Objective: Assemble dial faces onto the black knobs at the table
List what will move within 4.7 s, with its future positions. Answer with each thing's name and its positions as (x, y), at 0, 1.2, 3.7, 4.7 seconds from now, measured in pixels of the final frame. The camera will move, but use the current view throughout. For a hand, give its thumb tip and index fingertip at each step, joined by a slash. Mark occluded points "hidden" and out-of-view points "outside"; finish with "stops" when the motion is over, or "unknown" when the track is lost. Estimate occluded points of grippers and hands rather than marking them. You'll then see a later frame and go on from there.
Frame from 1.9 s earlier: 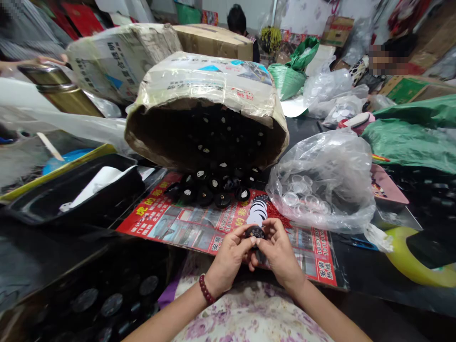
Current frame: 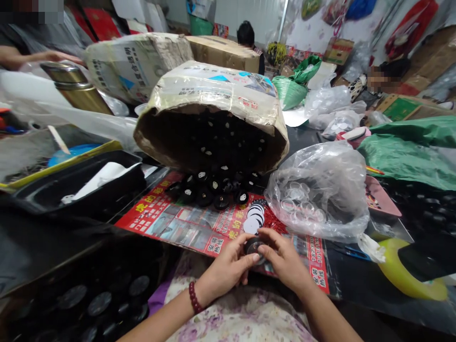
black round knob with dial: (254, 250) (255, 260) hidden hidden
clear plastic cover: (254, 247) (255, 258) hidden hidden
left hand: (261, 252)/(261, 242) (264, 268)/(263, 250) unknown
right hand: (259, 246)/(254, 235) (259, 260)/(257, 250) (273, 229)/(268, 231) (277, 233)/(271, 235)

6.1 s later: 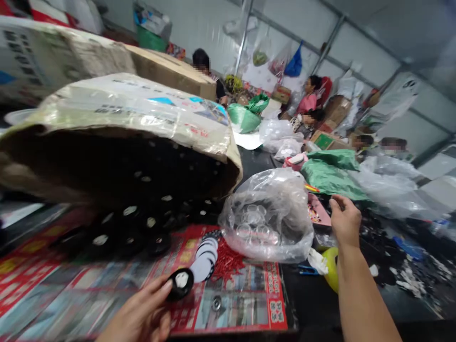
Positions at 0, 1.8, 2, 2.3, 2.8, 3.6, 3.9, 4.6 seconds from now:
black round knob: hidden (170, 293) (171, 294) (171, 295) (172, 298) (185, 299) (192, 302) (191, 313)
black printed dial face: hidden hidden hidden hidden (197, 291) (195, 301) (199, 305) (194, 312)

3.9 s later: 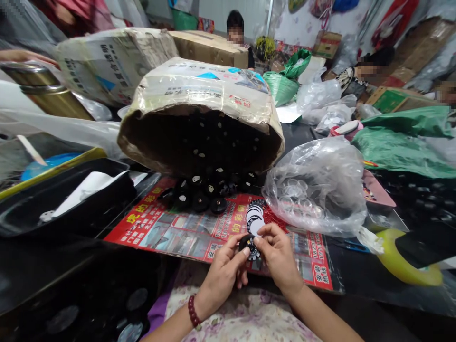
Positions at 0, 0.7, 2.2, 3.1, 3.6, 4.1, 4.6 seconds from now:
black printed dial face: (254, 250) (250, 254) (248, 236) (249, 238) (250, 243) (252, 240) (255, 242)
left hand: (251, 247)/(252, 237) (249, 259)/(254, 247) (251, 241)/(251, 229) (250, 241)/(250, 230) (252, 247)/(252, 237) (247, 232)/(255, 230) (252, 236)/(254, 230)
right hand: (256, 236)/(258, 236) (251, 252)/(252, 259) (256, 242)/(249, 244) (250, 242)/(259, 233) (250, 247)/(261, 241) (264, 239)/(261, 240) (265, 237)/(260, 242)

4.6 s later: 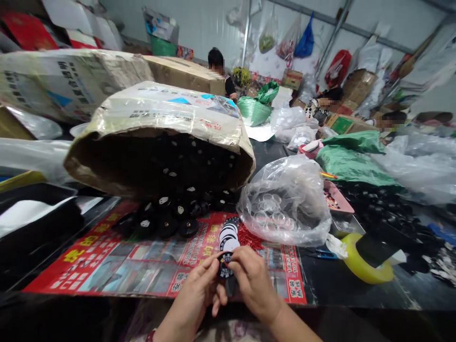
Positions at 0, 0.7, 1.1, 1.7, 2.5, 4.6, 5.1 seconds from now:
black round knob: (226, 263) (216, 268) (220, 267) (209, 281) hidden hidden hidden
black round knob: hidden hidden hidden hidden hidden (201, 256) (209, 260)
black printed dial face: (226, 264) (216, 265) hidden hidden hidden hidden hidden
clear plastic cover: hidden (283, 217) (221, 264) (209, 279) hidden hidden hidden
left hand: (223, 258)/(227, 250) (226, 264)/(222, 260) (229, 269)/(227, 254) (214, 288)/(217, 272) unknown
right hand: (236, 257)/(231, 263) (284, 216)/(282, 216) (229, 261)/(222, 258) (212, 282)/(207, 273) (228, 256)/(228, 252) (222, 248)/(224, 239) (229, 252)/(225, 249)

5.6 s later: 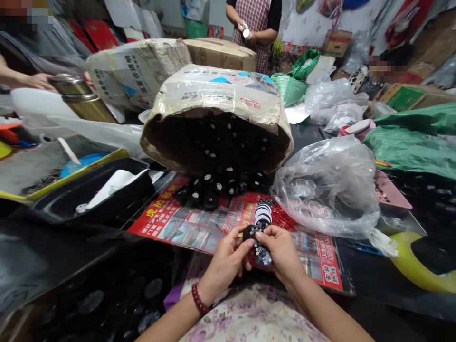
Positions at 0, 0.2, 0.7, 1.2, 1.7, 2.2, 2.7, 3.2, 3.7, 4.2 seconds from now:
black printed dial face: (259, 236) (260, 234) (261, 233) (258, 242) (258, 243) (244, 230) (248, 236) (255, 235) stops
left hand: (255, 238)/(252, 229) (255, 237)/(253, 231) (257, 239)/(253, 233) (259, 243)/(254, 238) (256, 244)/(254, 237) (247, 232)/(241, 229) (256, 236)/(247, 230) (258, 237)/(253, 227) (260, 244)/(257, 229) (260, 242)/(258, 228)
right hand: (256, 232)/(263, 239) (257, 232)/(265, 240) (257, 234)/(265, 243) (257, 239)/(264, 247) (255, 240)/(264, 247) (301, 246)/(304, 241) (287, 220)/(284, 223) (280, 226)/(277, 233) (264, 241)/(257, 244) (264, 241)/(259, 245)

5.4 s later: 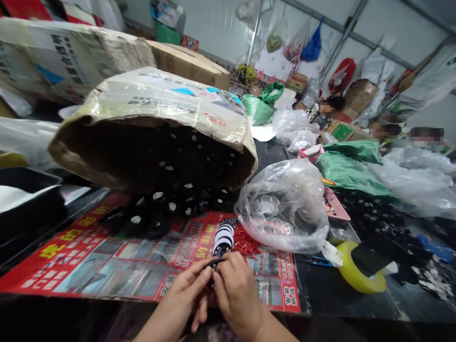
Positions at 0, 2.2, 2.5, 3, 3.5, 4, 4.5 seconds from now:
black round knob: hidden (120, 224) (180, 253) (202, 274) (207, 275) (208, 282) (207, 274)
black printed dial face: hidden (221, 267) (209, 266) (208, 280) (215, 274) (210, 281) (207, 272)
left hand: (216, 266)/(220, 261) (135, 218)/(125, 232) (174, 252)/(171, 251) (208, 273)/(211, 262) (215, 281)/(213, 267) (212, 286)/(211, 273) (213, 276)/(211, 265)
right hand: (216, 273)/(210, 281) (218, 259)/(219, 257) (208, 266)/(212, 259) (213, 267)/(209, 271) (217, 271)/(213, 263) (210, 288)/(206, 281) (256, 256)/(256, 262)

